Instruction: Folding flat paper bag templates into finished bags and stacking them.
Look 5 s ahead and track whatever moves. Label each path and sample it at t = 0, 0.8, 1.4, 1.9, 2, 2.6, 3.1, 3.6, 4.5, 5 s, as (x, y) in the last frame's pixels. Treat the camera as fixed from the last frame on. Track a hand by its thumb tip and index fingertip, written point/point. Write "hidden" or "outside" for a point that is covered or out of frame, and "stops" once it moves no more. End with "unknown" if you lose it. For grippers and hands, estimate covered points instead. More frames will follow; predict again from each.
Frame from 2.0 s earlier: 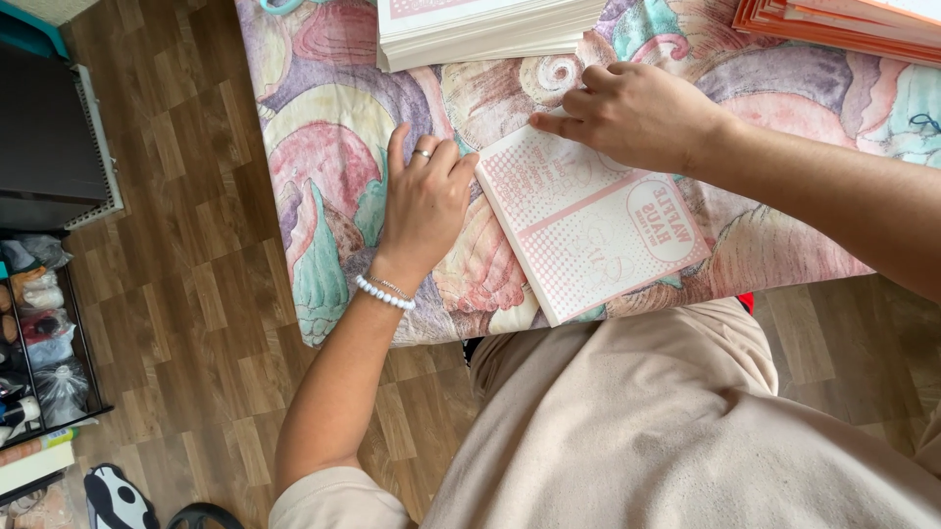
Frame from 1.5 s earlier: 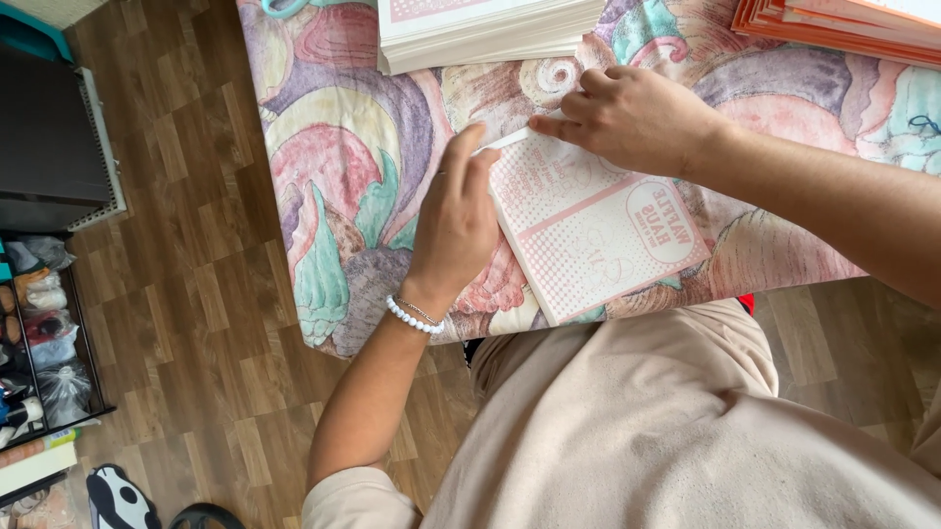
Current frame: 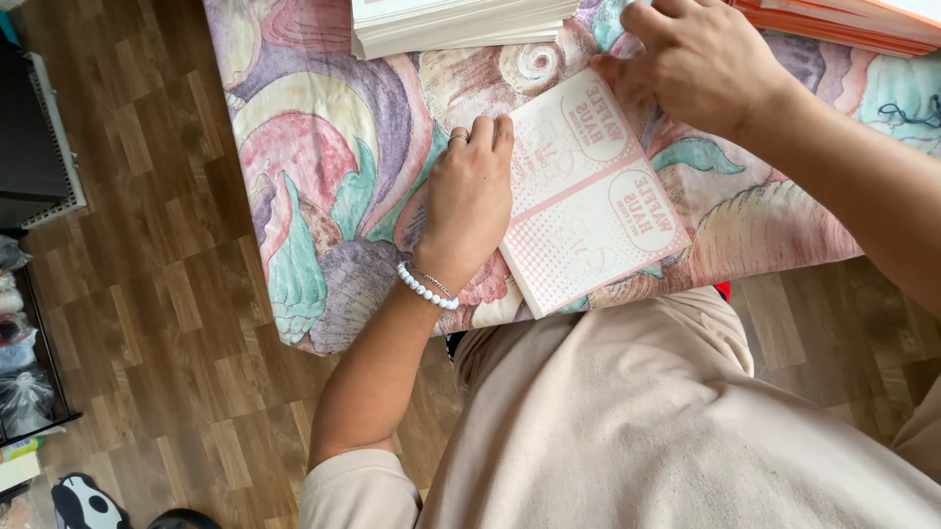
orange and white Waffle Haus paper bag: (570, 191) (586, 164) (608, 157) (621, 192) (627, 238) (616, 279) (625, 260) (599, 296) (628, 379) (613, 312)
left hand: (484, 162)/(503, 119) (533, 166)/(443, 48) (502, 206)/(506, 190) (490, 219)/(495, 199) (484, 213)/(493, 210) (573, 215)/(587, 121) (556, 252)/(550, 226) (552, 250)/(564, 230) (605, 282)/(594, 215) (554, 283)/(559, 244)
right hand: (650, 75)/(639, 86) (622, 125)/(633, 111) (658, 133)/(688, 110) (691, 165)/(697, 130) (742, 162)/(698, 160) (585, 252)/(603, 85) (629, 240)/(690, 110) (674, 355)/(632, 269) (725, 466)/(781, 398) (666, 278)/(682, 260)

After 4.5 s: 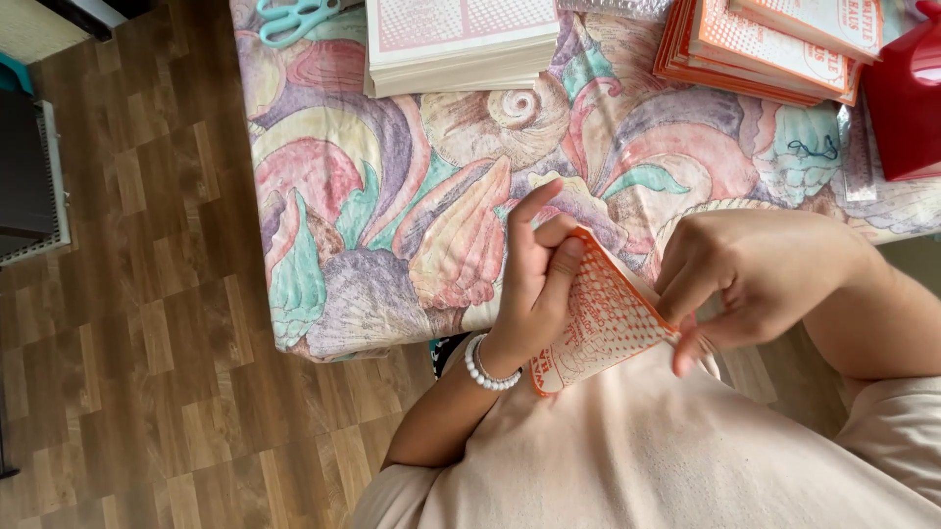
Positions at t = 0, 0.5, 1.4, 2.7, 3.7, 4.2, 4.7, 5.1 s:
orange and white Waffle Haus paper bag: (595, 316) (582, 266) (583, 272) (572, 276) (556, 178) (561, 178) stops
left hand: (575, 240)/(564, 187) (533, 235)/(537, 205) (544, 244)/(535, 229) (517, 247)/(505, 238) (485, 191)/(476, 183) (502, 214)/(507, 181) (528, 237)/(503, 180) (529, 241)/(522, 187)
right hand: (675, 372)/(714, 319) (623, 243)/(634, 226) (622, 239)/(628, 222) (602, 218)/(625, 138) (504, 215)/(502, 210) (543, 236)/(543, 233) (554, 228)/(546, 229) (555, 225)/(553, 231)

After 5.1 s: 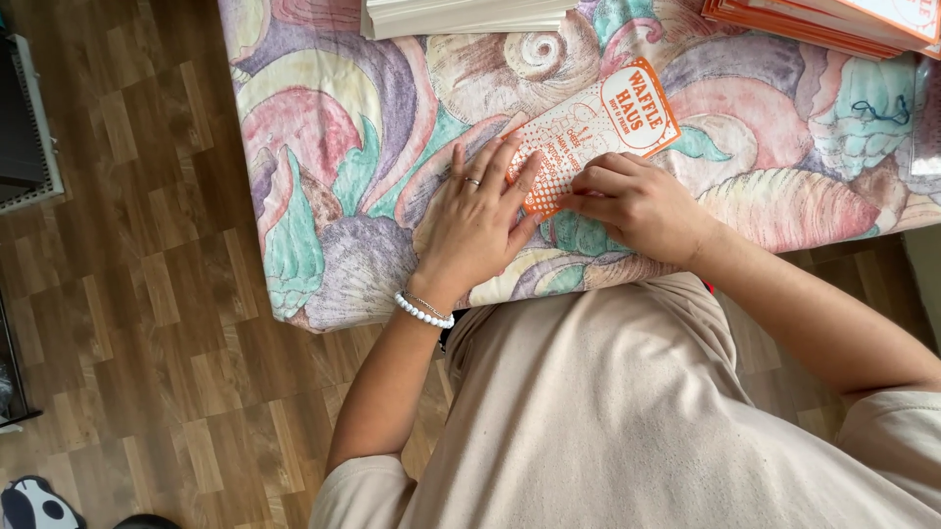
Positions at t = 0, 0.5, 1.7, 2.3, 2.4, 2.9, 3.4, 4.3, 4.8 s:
orange and white Waffle Haus paper bag: (588, 140) (586, 139) (571, 146) (578, 150) (576, 150) (577, 155) (579, 191) outside outside
left hand: (544, 216)/(539, 154) (538, 219)/(538, 159) (537, 218)/(542, 153) (539, 216)/(543, 151) (539, 217)/(544, 153) (539, 215)/(540, 151) (552, 226)/(568, 140) outside outside
right hand: (575, 200)/(572, 206) (575, 192)/(566, 183) (617, 184)/(612, 174) (626, 176)/(626, 171) (598, 168)/(588, 140) (624, 95)/(618, 68) (590, 146)/(601, 133) outside outside

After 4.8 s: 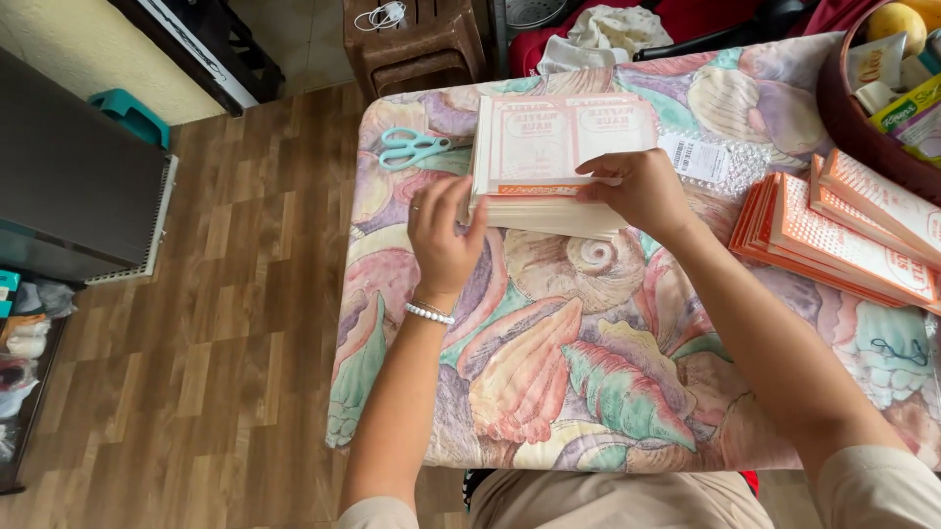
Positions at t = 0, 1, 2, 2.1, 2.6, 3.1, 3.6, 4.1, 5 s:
bunch of pale Waffle Haus bag templates: (570, 143) (573, 151) (560, 152) (559, 152) (555, 151) (562, 151) (579, 223) (625, 336) (633, 332)
left hand: (480, 196)/(473, 176) (512, 200)/(518, 189) (540, 216)/(539, 206) (537, 208)/(531, 213) (529, 200)/(522, 211) (553, 214)/(544, 201) (592, 248)/(533, 199) (575, 337)/(558, 318) (547, 339)/(547, 321)
right hand: (585, 188)/(582, 171) (573, 199)/(570, 187) (582, 184)/(583, 181) (580, 180)/(585, 181) (571, 206)/(569, 201) (583, 178)/(597, 190) (583, 287)/(581, 288) (672, 378)/(721, 272) (675, 339)/(703, 303)

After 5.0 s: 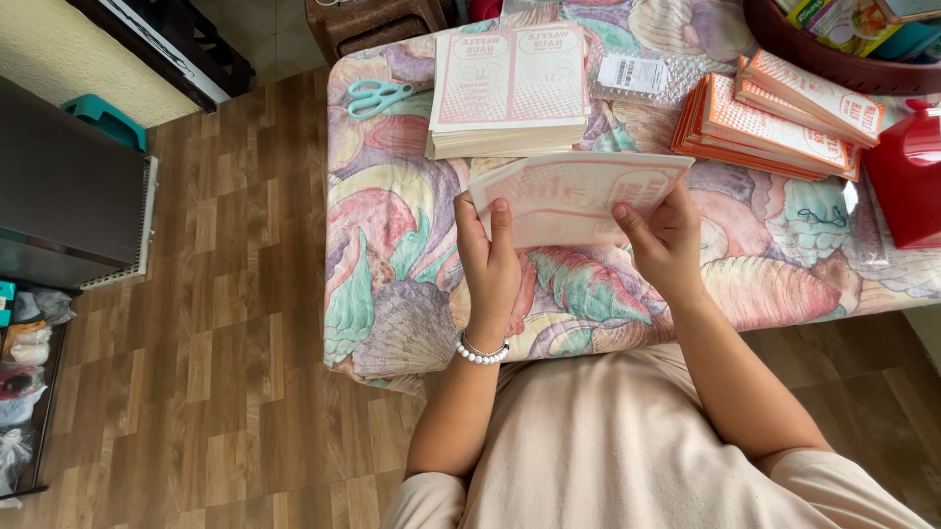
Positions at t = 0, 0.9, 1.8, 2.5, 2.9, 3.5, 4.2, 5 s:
bunch of pale Waffle Haus bag templates: (578, 200) (570, 216) (563, 226) (560, 233) (562, 226) (552, 234) (581, 275) (578, 275)
left hand: (496, 199)/(497, 189) (550, 177)/(548, 177) (477, 245)/(486, 242) (471, 247)/(480, 245) (473, 244)/(482, 263) (473, 258)/(488, 259) (492, 235)/(496, 218) (499, 230)/(477, 252)
right hand: (616, 204)/(635, 166) (589, 233)/(634, 115) (631, 215)/(640, 209) (627, 221)/(641, 211) (623, 215)/(700, 137) (551, 189)/(551, 194) (563, 211)/(556, 207) (609, 199)/(587, 196)

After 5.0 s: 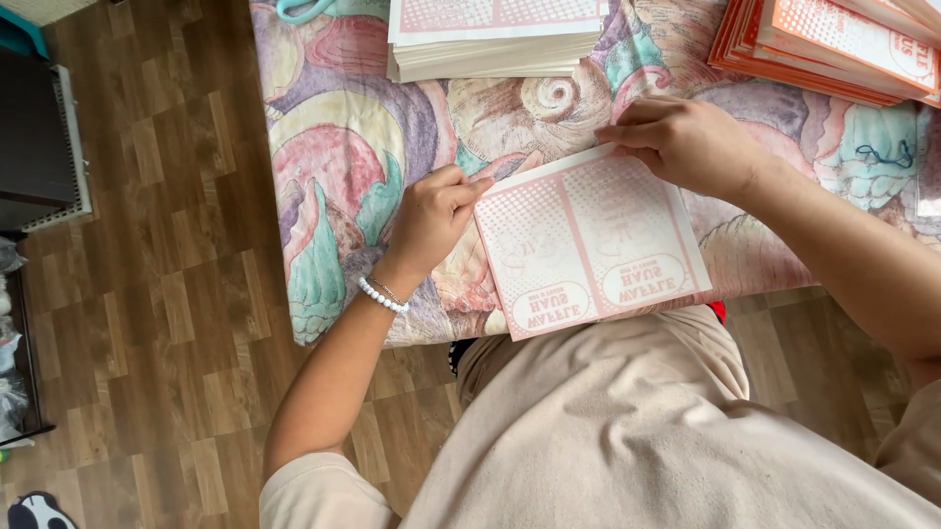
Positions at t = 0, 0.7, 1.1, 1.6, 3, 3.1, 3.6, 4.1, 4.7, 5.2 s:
bunch of pale Waffle Haus bag templates: (585, 241) (567, 171) (557, 178) (604, 298) (585, 250) stops
left hand: (488, 188)/(461, 217) (431, 163)/(458, 145) (417, 182)/(453, 168) (447, 222)/(464, 201) (482, 203)/(504, 198) (488, 206)/(504, 198) (491, 198)/(513, 192) (493, 194)/(509, 189) (463, 217)/(483, 206) (535, 231)/(548, 183)
right hand: (626, 140)/(599, 136) (696, 57)/(662, 76) (672, 101)/(647, 96) (691, 148)/(683, 151) (650, 159)/(604, 164) (650, 163)/(568, 162) (632, 166)/(559, 172) (615, 172)/(545, 176) (625, 160)/(543, 174) (649, 165)/(582, 158)

